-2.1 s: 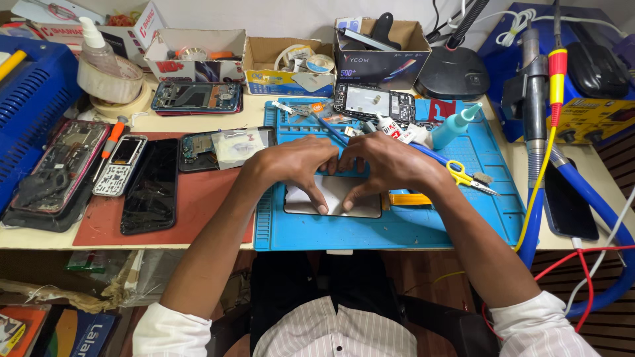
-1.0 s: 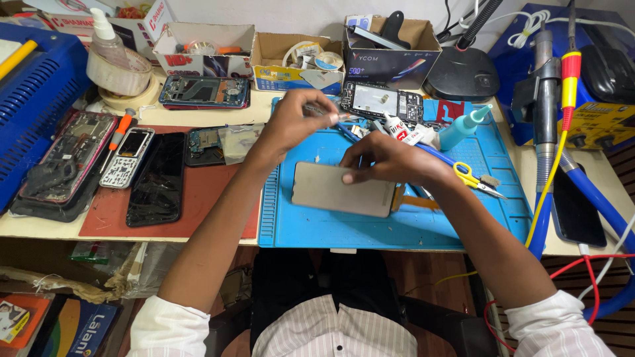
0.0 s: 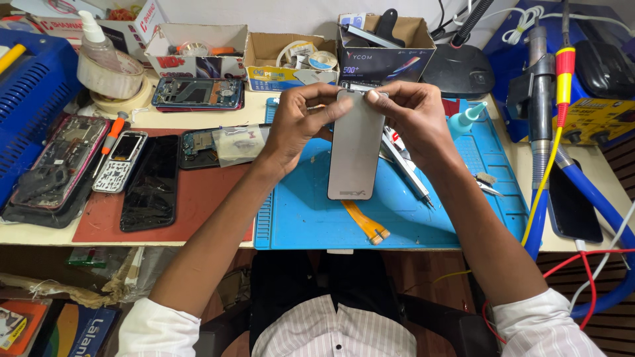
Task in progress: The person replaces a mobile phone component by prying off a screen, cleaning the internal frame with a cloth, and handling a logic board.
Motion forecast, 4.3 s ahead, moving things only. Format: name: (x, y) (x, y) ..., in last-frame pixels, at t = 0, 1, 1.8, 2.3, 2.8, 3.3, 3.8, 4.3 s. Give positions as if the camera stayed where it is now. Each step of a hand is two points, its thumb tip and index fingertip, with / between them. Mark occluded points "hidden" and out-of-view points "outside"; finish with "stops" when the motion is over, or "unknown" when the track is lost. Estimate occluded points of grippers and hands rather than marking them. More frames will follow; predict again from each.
phone display panel with orange flex cable: (355, 146) (350, 154) (359, 132) (360, 113) (361, 97) (354, 91) (313, 92) (338, 108)
left hand: (346, 106)/(351, 100) (352, 110)/(354, 105) (351, 118)/(350, 112) (349, 117)/(348, 106) (349, 129)/(350, 116) (347, 130)/(347, 119) (286, 81)/(321, 66) (298, 78)/(361, 76)
right hand: (374, 97)/(369, 99) (372, 109)/(379, 74) (381, 101)/(401, 66) (376, 110)/(390, 76) (373, 117)/(389, 79) (366, 136)/(375, 89) (333, 160)/(334, 128) (404, 84)/(405, 97)

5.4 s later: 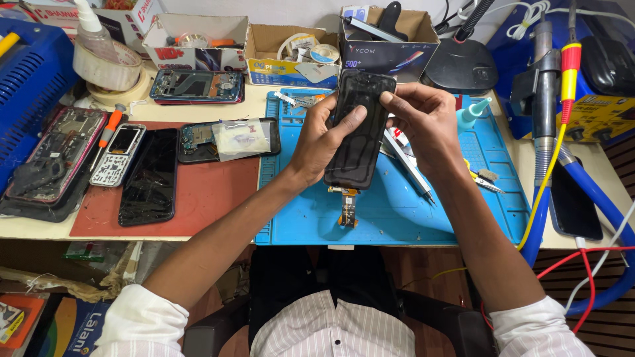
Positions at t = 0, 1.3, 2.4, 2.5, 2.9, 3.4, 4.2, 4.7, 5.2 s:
clear protective film: hidden hidden hidden hidden (370, 88) (365, 89) (367, 91) (359, 97) (348, 105)
left hand: (363, 111)/(371, 101) (375, 131)/(379, 96) (365, 111)/(377, 94) (365, 111)/(375, 94) (364, 107)/(374, 93) (357, 103)/(367, 92) (342, 99)/(386, 110) (332, 97)/(376, 114) (321, 85)/(359, 103)
right hand: (387, 98)/(383, 95) (386, 100)/(385, 91) (389, 88)/(393, 83) (386, 91)/(391, 88) (377, 98)/(382, 92) (365, 106)/(371, 98) (377, 97)/(380, 88) (365, 110)/(367, 101) (356, 129)/(351, 122)

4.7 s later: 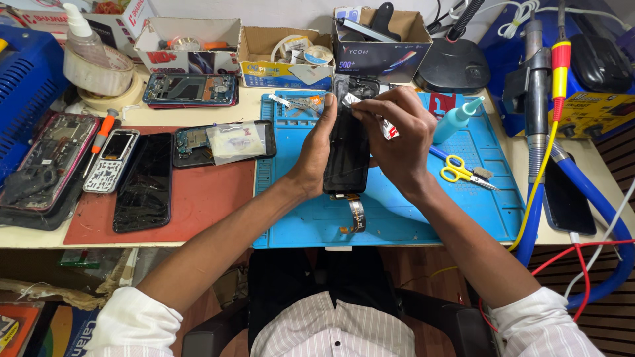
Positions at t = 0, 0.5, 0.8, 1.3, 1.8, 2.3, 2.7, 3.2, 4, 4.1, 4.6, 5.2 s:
phone display panel with orange flex cable: (349, 135) (341, 130) (337, 128) (335, 129) (334, 129) (333, 125) (329, 126) (330, 127) (334, 125) stops
clear protective film: (351, 99) (340, 107) (336, 114) (335, 122) (334, 142) (335, 148) stops
left hand: (324, 99)/(368, 115) (313, 87)/(351, 104) (309, 87)/(352, 100) (306, 87)/(353, 101) (305, 86)/(351, 99) (303, 84)/(353, 99) (299, 84)/(350, 101) (298, 86)/(349, 95) (300, 81)/(356, 95) (300, 83)/(355, 95) (299, 85)/(351, 92) (304, 83)/(360, 102)
right hand: (357, 112)/(359, 103) (348, 130)/(343, 123) (345, 135)/(341, 128) (344, 154)/(338, 146) (345, 176)/(341, 168) (346, 179)/(343, 170) (345, 193)/(341, 184) (349, 194)/(343, 185) (346, 192)/(341, 181) (347, 192)/(341, 180) (347, 193)/(340, 182) (352, 196)/(343, 185)

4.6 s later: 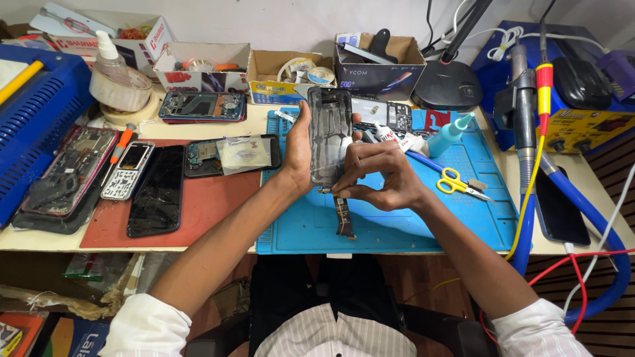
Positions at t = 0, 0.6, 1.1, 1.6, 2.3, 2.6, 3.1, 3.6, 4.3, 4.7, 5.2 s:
phone display panel with orange flex cable: (330, 136) (333, 138) (331, 138) (329, 141) (330, 140) (325, 136) (320, 134) (318, 133) (317, 134) (316, 134) (312, 131)
clear protective film: (331, 159) (332, 160) (331, 159) (327, 161) (329, 161) (327, 160) (329, 183) (331, 196) (329, 200) (333, 208) (352, 241)
left hand: (298, 100)/(346, 107) (303, 98)/(355, 116) (301, 100)/(350, 111) (298, 103)/(344, 110) (299, 102)/(346, 112) (294, 99)/(341, 105) (288, 97)/(342, 110) (284, 96)/(337, 108) (282, 98)/(332, 108) (281, 99)/(332, 107) (275, 97)/(325, 102)
right hand: (343, 199)/(337, 188) (348, 202)/(340, 191) (341, 200)/(338, 191) (339, 199)/(336, 190) (340, 201)/(337, 192) (343, 203)/(340, 193) (346, 230)/(341, 224) (359, 246)/(352, 239) (358, 248)/(352, 243) (364, 257)/(359, 253) (405, 273)/(400, 273)

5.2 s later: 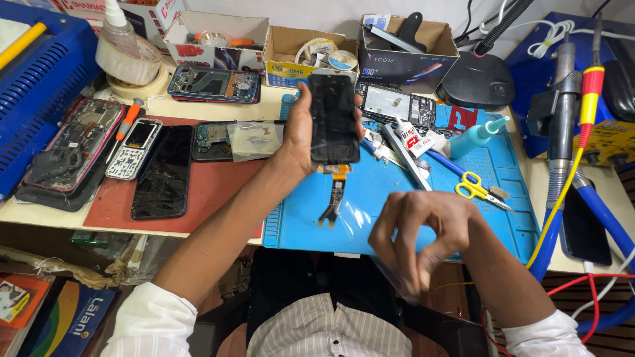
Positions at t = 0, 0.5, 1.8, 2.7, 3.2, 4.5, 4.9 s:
phone display panel with orange flex cable: (333, 119) (330, 109) (342, 118) (338, 113) (340, 110) (386, 83) (395, 91)
clear protective film: (372, 248) (389, 154) (389, 114) (380, 142) (382, 174) stops
left hand: (297, 78)/(350, 88) (289, 67)/(350, 75) (343, 84)/(368, 89) (322, 73)/(360, 75) (306, 68)/(366, 78) (373, 126)/(372, 112) (377, 140)/(377, 119)
right hand: (427, 288)/(420, 286) (402, 154)/(390, 142) (403, 126)/(409, 103) (395, 138)/(390, 110) (382, 137)/(373, 125) (387, 134)/(391, 132) (387, 131)/(398, 139)

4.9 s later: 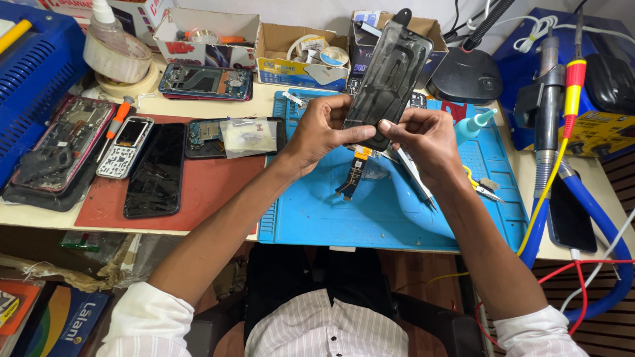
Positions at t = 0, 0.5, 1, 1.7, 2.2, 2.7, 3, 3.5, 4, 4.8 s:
phone display panel with orange flex cable: (387, 86) (383, 74) (373, 93) (367, 132) (362, 143) (376, 107) (348, 89) (332, 94) stops
left hand: (370, 135)/(370, 114) (370, 129)/(367, 111) (365, 116)/(365, 109) (369, 116)/(366, 115) (368, 126)/(369, 123) (348, 101)/(373, 93) (368, 110)/(372, 94) (337, 110)/(343, 90) (344, 107)/(347, 87) (342, 111)/(338, 85)
right hand: (380, 126)/(391, 134) (376, 134)/(378, 134) (382, 127)/(382, 128) (384, 127)/(388, 128) (401, 114)/(396, 118) (421, 98)/(409, 97) (391, 115)/(383, 109) (368, 142)/(377, 126) (351, 152)/(360, 137) (351, 154)/(356, 138)

